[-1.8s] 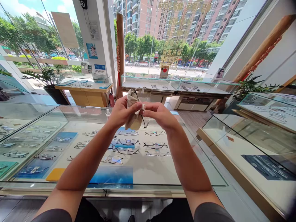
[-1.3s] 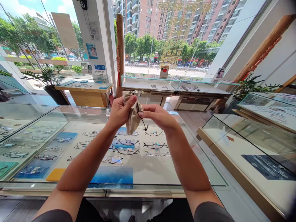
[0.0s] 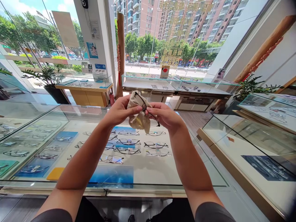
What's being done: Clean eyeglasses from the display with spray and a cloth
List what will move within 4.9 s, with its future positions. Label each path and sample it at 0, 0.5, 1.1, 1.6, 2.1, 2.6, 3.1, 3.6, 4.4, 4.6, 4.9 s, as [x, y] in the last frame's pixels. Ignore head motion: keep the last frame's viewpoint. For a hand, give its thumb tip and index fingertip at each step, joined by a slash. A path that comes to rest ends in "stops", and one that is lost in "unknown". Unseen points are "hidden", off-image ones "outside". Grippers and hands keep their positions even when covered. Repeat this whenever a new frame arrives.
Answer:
black half-rim eyeglasses: [144, 107] [142, 105] [151, 100] [149, 100] [146, 102] [146, 104] [147, 102] [141, 89] [145, 88] [145, 87] [145, 85]
beige cleaning cloth: [138, 112] [136, 110] [119, 102] [124, 103] [129, 106] [123, 101] [123, 103] [112, 96] [113, 93] [111, 93] [110, 94]
left hand: [144, 107]/[141, 107] [129, 87]/[130, 102] [123, 95]/[118, 85] [131, 101]/[124, 86] [136, 103]/[129, 91] [136, 109]/[134, 91] [143, 112]/[135, 92] [137, 98]/[123, 82] [135, 96]/[123, 78] [134, 94]/[122, 79] [133, 93]/[121, 79]
right hand: [145, 109]/[145, 115] [142, 106]/[143, 112] [151, 100]/[150, 104] [150, 100]/[149, 107] [148, 102]/[145, 108] [149, 104]/[151, 112] [157, 99]/[153, 99] [153, 97]/[160, 85] [157, 97]/[165, 82] [158, 96]/[165, 83] [161, 93]/[172, 78]

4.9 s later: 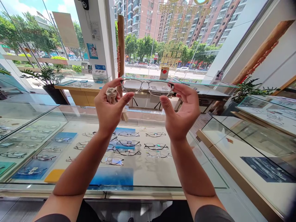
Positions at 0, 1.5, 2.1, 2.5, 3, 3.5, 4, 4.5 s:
beige cleaning cloth: [111, 96] [114, 99] [115, 100] [114, 99] [116, 99] stops
left hand: [134, 95]/[122, 80] [135, 94]/[122, 80] [136, 94]/[124, 81] [136, 94]/[124, 81] [135, 93]/[125, 80] [137, 93]/[127, 83] [136, 94]/[126, 81] [136, 95]/[123, 79]
right hand: [162, 95]/[173, 80] [160, 95]/[166, 84] [159, 97]/[163, 85] [159, 97]/[164, 85] [160, 96]/[168, 85] stops

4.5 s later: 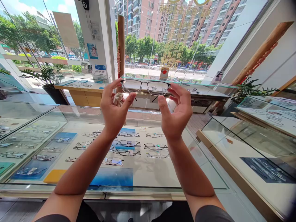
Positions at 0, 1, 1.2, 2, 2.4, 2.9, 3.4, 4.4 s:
left hand: [136, 95]/[123, 79] [138, 98]/[121, 79] [138, 98]/[121, 79] [137, 97]/[119, 78] [135, 97]/[115, 77] [135, 99]/[111, 79] [136, 97]/[115, 79] [140, 105]/[118, 82]
right hand: [160, 98]/[169, 84] [154, 100]/[170, 86] [155, 100]/[169, 86] [154, 101]/[168, 85] [155, 101]/[168, 84] [166, 99]/[168, 83] [170, 96]/[167, 84] [172, 93]/[171, 90]

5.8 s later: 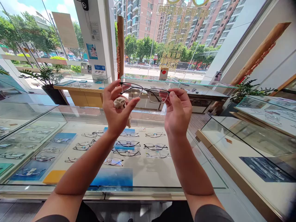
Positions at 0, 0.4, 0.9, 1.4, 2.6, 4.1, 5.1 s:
black half-rim eyeglasses: [145, 93] [146, 92] [148, 97] [150, 107] [144, 96] [177, 113] [164, 137]
beige cleaning cloth: [120, 104] [120, 103] [122, 105] [126, 106] [130, 114] [144, 130] [150, 130]
left hand: [141, 102]/[121, 81] [141, 104]/[121, 83] [146, 107]/[127, 84] [148, 116]/[140, 88] [150, 104]/[146, 107] [165, 123]/[166, 115] [151, 133]/[149, 135]
right hand: [170, 93]/[168, 91] [174, 93]/[164, 89] [177, 88]/[160, 90] [154, 105]/[153, 109] [147, 105]/[144, 105] [157, 111]/[159, 108] [197, 99]/[203, 104]

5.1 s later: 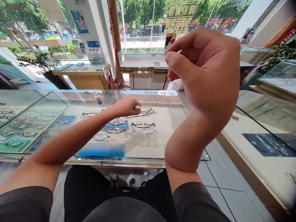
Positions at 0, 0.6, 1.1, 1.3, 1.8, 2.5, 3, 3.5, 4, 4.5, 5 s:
thin-framed eyeglasses with tag: [147, 111] [147, 111] [148, 113] [147, 114] [120, 95] [121, 105] [122, 106] [124, 106] [124, 107] [119, 104] [116, 104]
beige cleaning cloth: [137, 109] [143, 115] [144, 112] [145, 111] [107, 104] [107, 114] [109, 114] [112, 112] [113, 114] [109, 110] [107, 110]
left hand: [138, 112]/[137, 114] [142, 118]/[140, 119] [144, 114]/[142, 113] [144, 113]/[142, 114] [118, 96]/[117, 99] [117, 106]/[118, 108] [118, 106]/[120, 109] [120, 108]/[121, 111] [121, 109]/[120, 114] [117, 105]/[118, 108] [114, 103]/[115, 106]
right hand: [163, 56]/[168, 63] [182, 42]/[191, 62] [184, 38]/[186, 62] [176, 44]/[177, 64] [123, 80]/[129, 91] [121, 110]/[122, 112] [124, 108]/[125, 111] [132, 101]/[138, 95] [125, 107]/[135, 94] [135, 108]/[132, 95] [133, 110]/[132, 100]

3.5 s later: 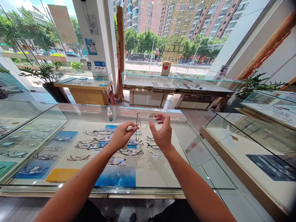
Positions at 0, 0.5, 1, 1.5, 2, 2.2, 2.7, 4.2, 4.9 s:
thin-framed eyeglasses with tag: [140, 125] [140, 126] [136, 123] [134, 122] [140, 122] [140, 123] [146, 120] [150, 117] [150, 116]
beige cleaning cloth: [129, 131] [130, 133] [127, 129] [125, 129] [130, 133] [130, 133] [113, 121] [108, 123] [117, 128]
small white spray bottle: [110, 114] [110, 114] [110, 114] [110, 114] [110, 114] [110, 114] hidden [106, 109] [115, 112]
left hand: [138, 127]/[136, 130] [140, 129]/[137, 133] [136, 124]/[135, 127] [134, 122]/[133, 125] [138, 127]/[139, 129] [138, 127]/[138, 129] [117, 120]/[117, 113] [107, 113]/[106, 102] [118, 112]/[117, 105]
right hand: [151, 121]/[156, 116] [143, 126]/[154, 114] [151, 127]/[151, 115] [148, 129]/[148, 119] [135, 134]/[134, 129] [135, 133]/[135, 129] [139, 128]/[138, 126] [143, 124]/[142, 122] [144, 123]/[143, 121]

